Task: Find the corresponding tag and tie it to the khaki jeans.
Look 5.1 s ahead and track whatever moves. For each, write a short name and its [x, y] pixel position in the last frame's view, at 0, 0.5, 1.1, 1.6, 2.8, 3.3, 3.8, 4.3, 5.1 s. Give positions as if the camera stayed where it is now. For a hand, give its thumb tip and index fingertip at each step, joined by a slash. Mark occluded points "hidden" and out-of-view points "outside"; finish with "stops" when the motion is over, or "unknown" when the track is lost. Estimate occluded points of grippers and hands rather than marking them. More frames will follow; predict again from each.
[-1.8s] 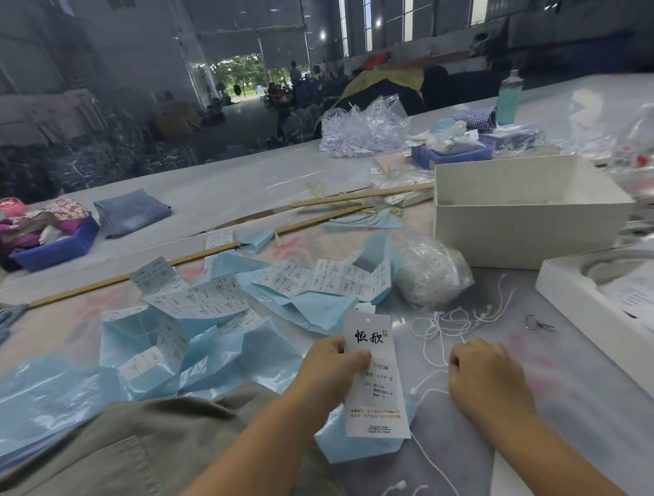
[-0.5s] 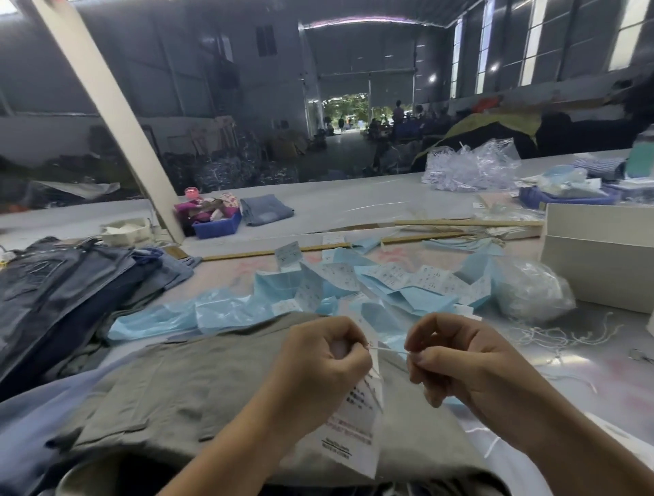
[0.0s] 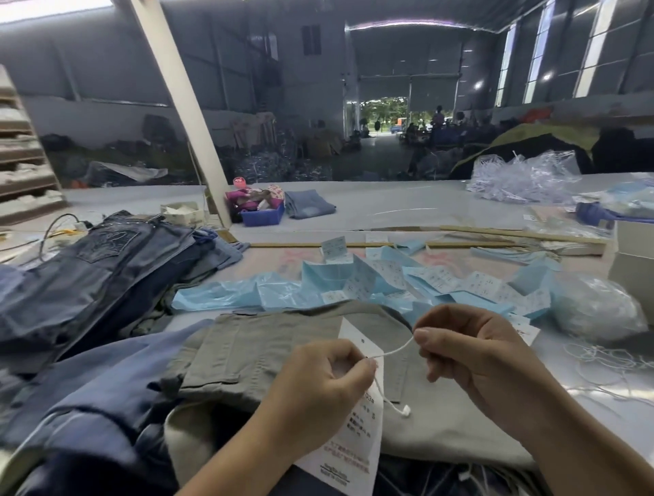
white paper hang tag: [354, 414] [366, 388] [377, 375] [407, 397] [415, 417] [409, 437] [415, 427] [359, 463] [301, 428]
white tag string: [386, 358] [380, 351] [384, 349] hidden hidden hidden hidden hidden [247, 355]
khaki jeans: [317, 373] [317, 373] [317, 373] [317, 373] [317, 373] [317, 373] [317, 373] [317, 373] [376, 355]
left hand: [375, 361]/[373, 381] [387, 357]/[385, 341] [390, 342]/[390, 330] [405, 347]/[402, 364] [396, 369]/[418, 345] [392, 396]/[423, 361] [399, 362]/[417, 376] [360, 375]/[363, 389] [225, 373]/[225, 373]
right hand: [419, 350]/[412, 340] [359, 329]/[381, 335] [392, 345]/[370, 339] [399, 342]/[401, 346] [395, 342]/[393, 356] [396, 360]/[408, 385] [398, 383]/[403, 391] [345, 397]/[360, 410] [244, 365]/[250, 375]

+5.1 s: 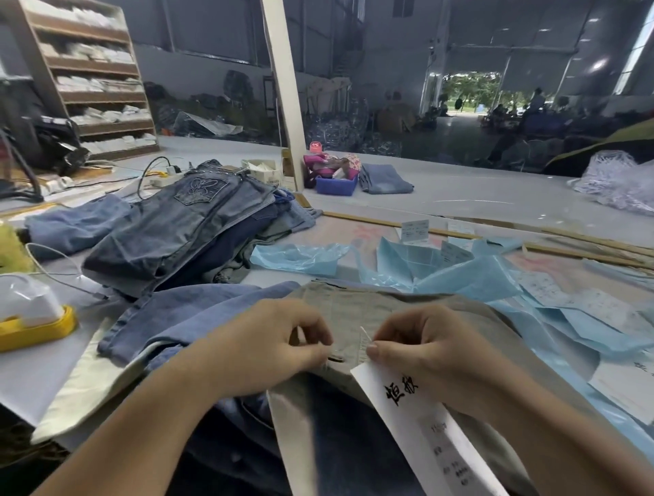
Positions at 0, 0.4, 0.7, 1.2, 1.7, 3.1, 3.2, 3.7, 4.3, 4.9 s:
white paper hang tag: [429, 438] [416, 440] [397, 447] [388, 443] [386, 457] [418, 445] [431, 438] [447, 450] [467, 452] [461, 448]
white tag string: [365, 336] [336, 355] [361, 365] [403, 381] [446, 397] [342, 336] [348, 333] [377, 343] [424, 351] [418, 345]
khaki jeans: [460, 358] [458, 365] [466, 370] [467, 373] [468, 371] [480, 372] [489, 369] [473, 364] stops
left hand: [335, 349]/[335, 349] [325, 347]/[321, 348] [340, 342]/[338, 344] [325, 348]/[340, 351] [314, 346]/[329, 363] [332, 315]/[332, 326] [335, 298]/[335, 311] [371, 295]/[375, 302] [413, 331]/[425, 346] [408, 340]/[423, 341]
right hand: [361, 347]/[368, 360] [339, 360]/[338, 367] [338, 355]/[358, 367] [334, 347]/[340, 357] [347, 389]/[351, 376] [342, 332]/[352, 334] [352, 330]/[359, 336] [412, 382]/[408, 383] [444, 367]/[431, 367] [441, 366]/[426, 361]

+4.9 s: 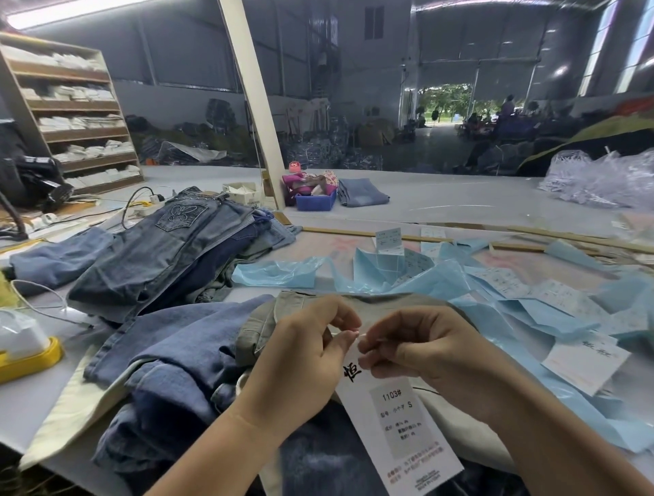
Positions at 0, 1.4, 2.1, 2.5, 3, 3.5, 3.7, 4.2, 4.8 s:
white paper hang tag: [396, 419] [372, 419] [325, 455] [356, 389] [301, 429] [301, 426] [299, 399] [307, 401] [342, 455]
white tag string: [360, 335] [335, 337] [315, 349] [348, 295] [289, 328] [295, 297] [282, 277] hidden hidden
khaki jeans: [404, 348] [404, 348] [404, 359] [432, 353] [406, 357] [425, 327] [431, 336] [474, 335] [468, 367]
left hand: [353, 333]/[361, 331] [328, 318]/[314, 309] [277, 346]/[310, 328] [305, 282]/[326, 269] [270, 319]/[302, 300] [387, 327]/[398, 288] [348, 307]/[378, 274] [354, 332]/[365, 306] [436, 359]/[451, 322]
right hand: [383, 353]/[366, 348] [360, 330]/[351, 334] [388, 435]/[382, 323] [493, 371]/[477, 363] [443, 481]/[418, 369] [445, 336]/[441, 324] [452, 409]/[443, 361] [573, 376]/[574, 337] [478, 359]/[472, 335]

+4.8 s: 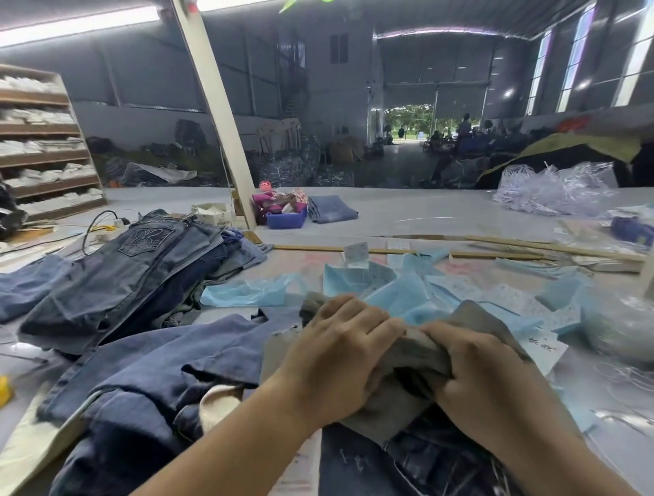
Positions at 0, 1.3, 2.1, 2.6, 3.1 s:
white paper hang tag: [301, 462] [451, 342] [426, 359] [305, 359] [317, 373]
white tag string: hidden [363, 311] [318, 321] [232, 310] [255, 319]
khaki jeans: [414, 368] [390, 358] [356, 360] [364, 355] [365, 373]
left hand: [387, 363]/[399, 328] [317, 263]/[335, 293] [314, 329]/[303, 305] [253, 319]/[261, 319] [268, 337]/[265, 327]
right hand: [422, 359]/[416, 338] [389, 386]/[390, 330] [310, 406]/[314, 368] [372, 326]/[388, 287] [361, 355]/[373, 334]

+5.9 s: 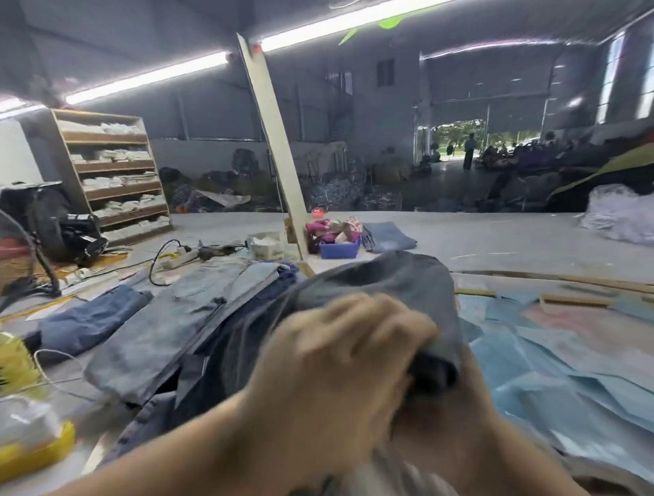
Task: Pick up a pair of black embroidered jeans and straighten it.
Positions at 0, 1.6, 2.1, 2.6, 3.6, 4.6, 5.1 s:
black embroidered jeans: hidden outside [476, 441] [435, 416] [405, 446] [450, 441] [533, 483]

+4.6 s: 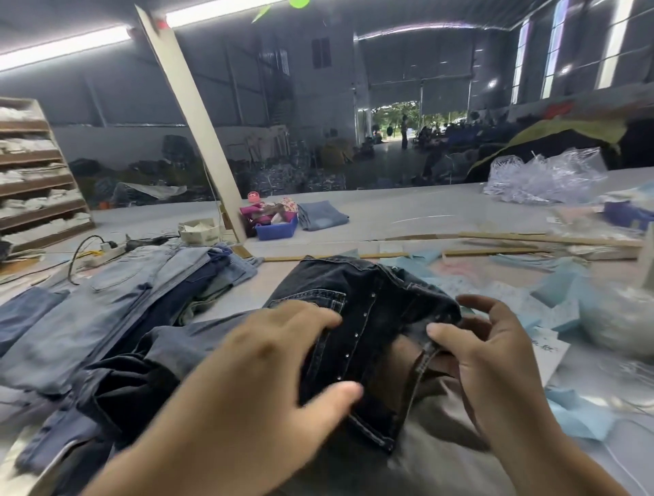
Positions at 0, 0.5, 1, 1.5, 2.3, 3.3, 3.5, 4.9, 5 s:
black embroidered jeans: [296, 337] [307, 333] [298, 354] [295, 385] [285, 371] [272, 376] [271, 367] [279, 371] [279, 371]
left hand: [369, 411]/[359, 309] [349, 336]/[370, 327] [307, 291]/[305, 320] [345, 353]/[349, 341] [336, 389]/[377, 369] [371, 427]/[373, 379] [383, 448]/[349, 394] [339, 375]/[346, 388] [337, 374]/[344, 386]
right hand: [427, 325]/[449, 299] [415, 330]/[420, 294] [417, 352]/[405, 343] [426, 349]/[438, 383] [402, 357]/[426, 356] [431, 397]/[429, 359] [423, 364]/[428, 341] [358, 392]/[366, 396] [358, 393]/[365, 398]

